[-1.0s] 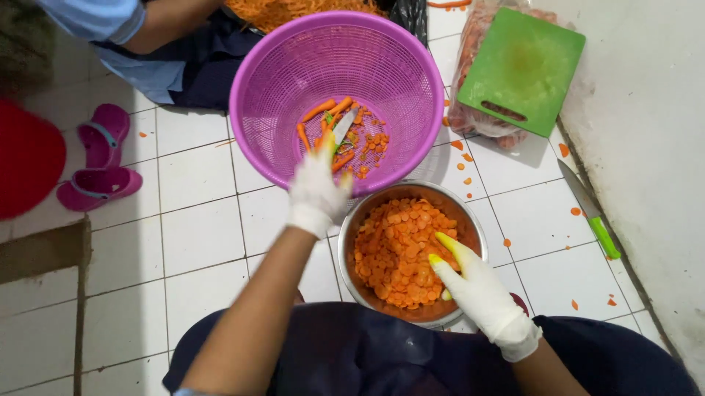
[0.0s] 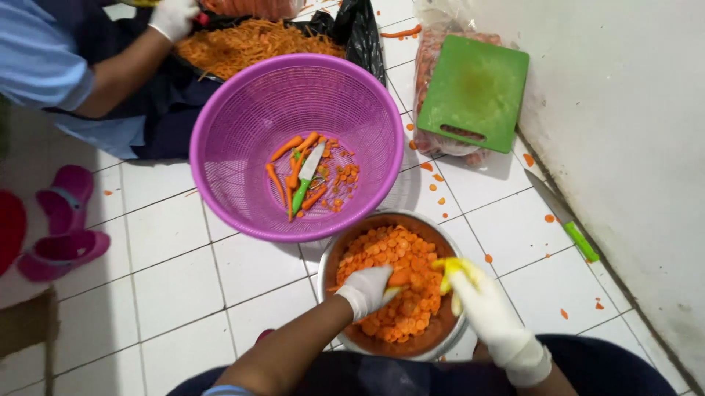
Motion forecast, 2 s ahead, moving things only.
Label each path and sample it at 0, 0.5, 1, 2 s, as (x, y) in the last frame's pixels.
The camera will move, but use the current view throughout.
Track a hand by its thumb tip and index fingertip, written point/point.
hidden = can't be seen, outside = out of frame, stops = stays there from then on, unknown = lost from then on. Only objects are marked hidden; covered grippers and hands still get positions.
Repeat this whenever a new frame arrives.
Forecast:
thick carrot piece: (399, 278) (395, 295) (385, 301) (323, 255)
knife with dark olive handle: hidden (431, 319) (397, 294) (373, 155)
left hand: (394, 290)/(385, 281) (396, 314)/(383, 296) (386, 316)/(380, 293) (338, 268)/(328, 247)
right hand: (454, 272)/(436, 267) (430, 299)/(405, 285) (393, 278)/(385, 284) (350, 114)/(344, 131)

